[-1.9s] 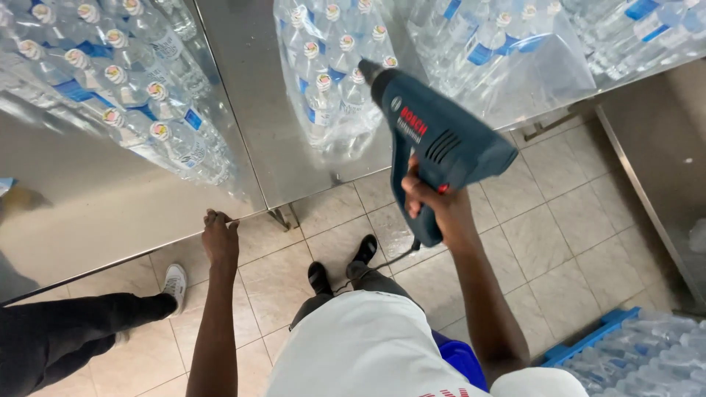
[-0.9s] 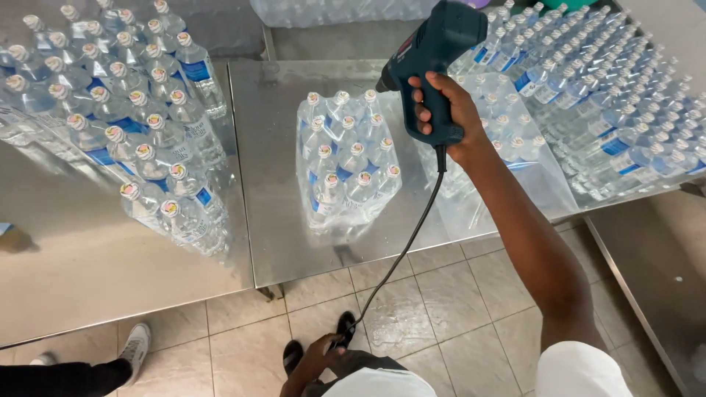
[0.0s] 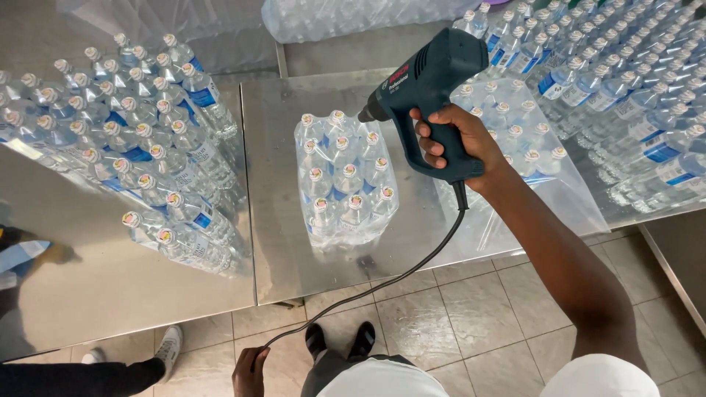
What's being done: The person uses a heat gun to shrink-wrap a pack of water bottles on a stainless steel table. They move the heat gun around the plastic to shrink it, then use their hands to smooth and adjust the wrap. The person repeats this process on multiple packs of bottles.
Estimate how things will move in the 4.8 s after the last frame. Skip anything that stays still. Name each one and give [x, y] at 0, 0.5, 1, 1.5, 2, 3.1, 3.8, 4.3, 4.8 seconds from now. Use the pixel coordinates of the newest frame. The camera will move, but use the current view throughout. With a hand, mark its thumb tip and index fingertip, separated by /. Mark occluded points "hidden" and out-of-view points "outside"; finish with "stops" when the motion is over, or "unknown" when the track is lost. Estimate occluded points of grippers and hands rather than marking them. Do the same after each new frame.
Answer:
blue Bosch heat gun: [428, 86] [402, 84] [376, 80] [353, 71] [329, 72] [313, 78] [341, 113] [398, 113] [428, 148]
left hand: [266, 349]/[267, 350] [240, 329]/[239, 334] [234, 322]/[234, 333] [237, 322]/[236, 336] [234, 322]/[236, 336] [236, 322]/[235, 336] [234, 325]/[234, 340] [249, 332]/[245, 342] [249, 332]/[244, 343]
right hand: [432, 117]/[412, 115] [401, 113]/[387, 113] [369, 109]/[358, 108] [347, 102]/[343, 103] [330, 101]/[321, 106] [312, 111]/[307, 112] [342, 155]/[333, 153] [391, 150]/[383, 146] [419, 188]/[408, 181]

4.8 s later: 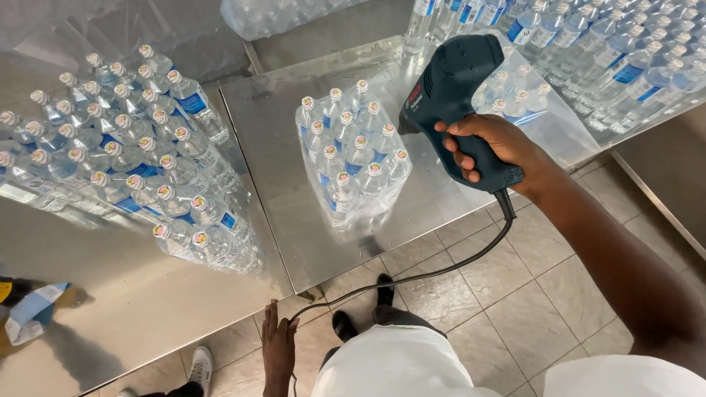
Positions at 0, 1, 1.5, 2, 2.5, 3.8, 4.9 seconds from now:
blue Bosch heat gun: [452, 90] [408, 96] [367, 119] [301, 102] [279, 90] [248, 88] [288, 126]
left hand: [296, 321]/[293, 333] [275, 331]/[272, 343] [269, 325]/[269, 331] [278, 310]/[272, 317] [274, 310]/[273, 318] [274, 312]/[275, 325] [273, 317]/[273, 326]
right hand: [452, 129]/[436, 128] [416, 132]/[398, 132] [382, 160]/[365, 157] [314, 135]/[317, 140] [296, 117]/[301, 124] [263, 108]/[272, 116] [302, 144]/[310, 151]

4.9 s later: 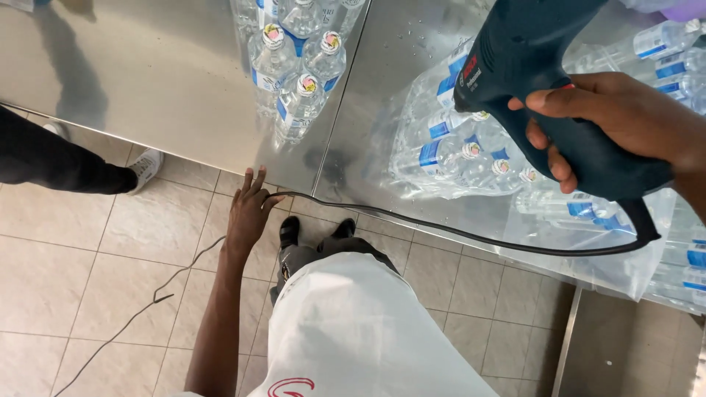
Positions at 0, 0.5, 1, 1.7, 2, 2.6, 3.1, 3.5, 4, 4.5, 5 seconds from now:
blue Bosch heat gun: [532, 66] [487, 40] [455, 32] [423, 48] [432, 9] [410, 55] [397, 100] [456, 89] outside outside [697, 152]
left hand: [281, 199]/[272, 205] [280, 194]/[270, 210] [279, 190]/[270, 212] [276, 190]/[263, 208] [257, 201]/[266, 203] [272, 199]/[255, 220] [271, 199]/[253, 219] [267, 199]/[253, 220] [303, 232]/[290, 242] [346, 242]/[336, 244] [355, 242]/[343, 248]
right hand: [533, 101]/[509, 108] [490, 59]/[480, 68] [452, 37]/[450, 55] [419, 69]/[424, 86] [421, 25]/[425, 46] [401, 75]/[407, 92] [395, 122]/[399, 138] [443, 135]/[446, 142] outside [689, 156]/[662, 159] [688, 178]/[654, 165]

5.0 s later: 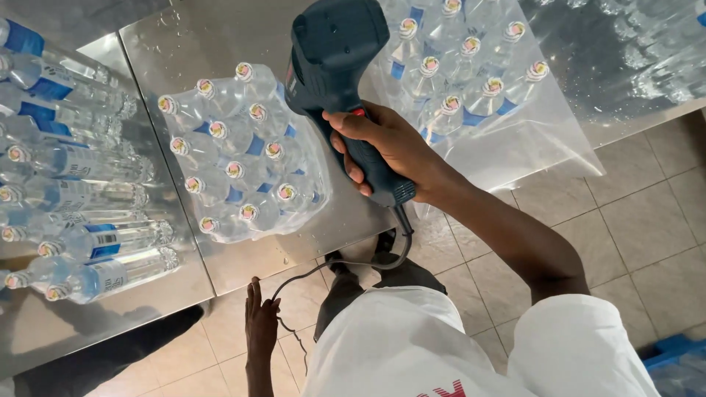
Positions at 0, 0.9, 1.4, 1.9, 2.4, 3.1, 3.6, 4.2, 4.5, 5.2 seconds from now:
blue Bosch heat gun: [335, 75] [317, 93] [328, 138] [354, 161] [363, 179] [375, 178] [376, 160] [358, 106] [357, 87] [386, 155]
right hand: [337, 121]/[324, 119] [313, 153]/[307, 142] [329, 204]/[320, 187] [348, 231]/[340, 203] [359, 252]/[359, 240] [366, 247]/[356, 218] [369, 217]/[357, 193] [349, 155]/[341, 140] [349, 141]/[339, 125] [385, 200]/[378, 190]

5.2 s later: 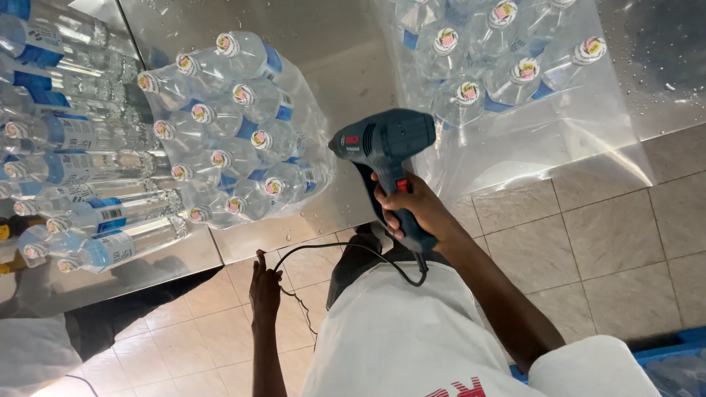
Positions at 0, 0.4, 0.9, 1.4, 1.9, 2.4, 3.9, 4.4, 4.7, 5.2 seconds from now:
blue Bosch heat gun: [384, 148] [391, 178] [399, 177] [380, 120] [368, 92] [396, 176] outside outside outside [577, 208]
left hand: [283, 272]/[280, 282] [285, 269]/[282, 277] [286, 266]/[284, 276] [287, 268]/[283, 276] [290, 268]/[289, 276] [292, 265]/[293, 273] unknown
right hand: [379, 201]/[372, 187] [389, 227]/[388, 216] [396, 227]/[391, 208] [371, 173]/[367, 146] [357, 143]/[354, 119] [389, 220]/[383, 196] outside outside [690, 294]/[705, 272] [591, 260]/[576, 236]

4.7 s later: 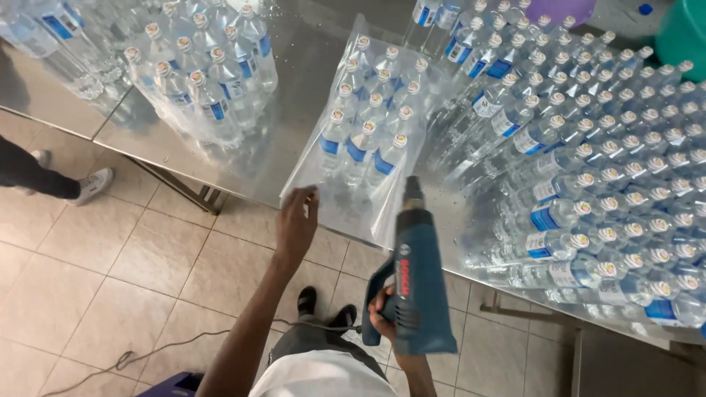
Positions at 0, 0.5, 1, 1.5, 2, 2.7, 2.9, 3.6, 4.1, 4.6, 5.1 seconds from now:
blue Bosch heat gun: [415, 281] [355, 248] [371, 257] [377, 253] [423, 257] [369, 243] [358, 224] [356, 220] [401, 233] [378, 263] [390, 262]
left hand: [316, 199]/[318, 195] [302, 184]/[296, 157] [329, 191]/[330, 172] [342, 185]/[340, 174] [363, 193]/[356, 170] [333, 199]/[332, 198] [328, 198]/[329, 195] [319, 178]/[322, 175] [334, 173]/[334, 164] [321, 207]/[307, 205] [324, 182]/[323, 183]
right hand: [371, 312]/[384, 295] [342, 288]/[345, 272] [347, 295]/[353, 285] [359, 291]/[365, 277] [384, 291]/[390, 271] [345, 285]/[348, 281] [332, 262]/[339, 240] [329, 259]/[337, 237] [361, 273]/[373, 250] [399, 284]/[365, 289] [378, 292]/[368, 292]

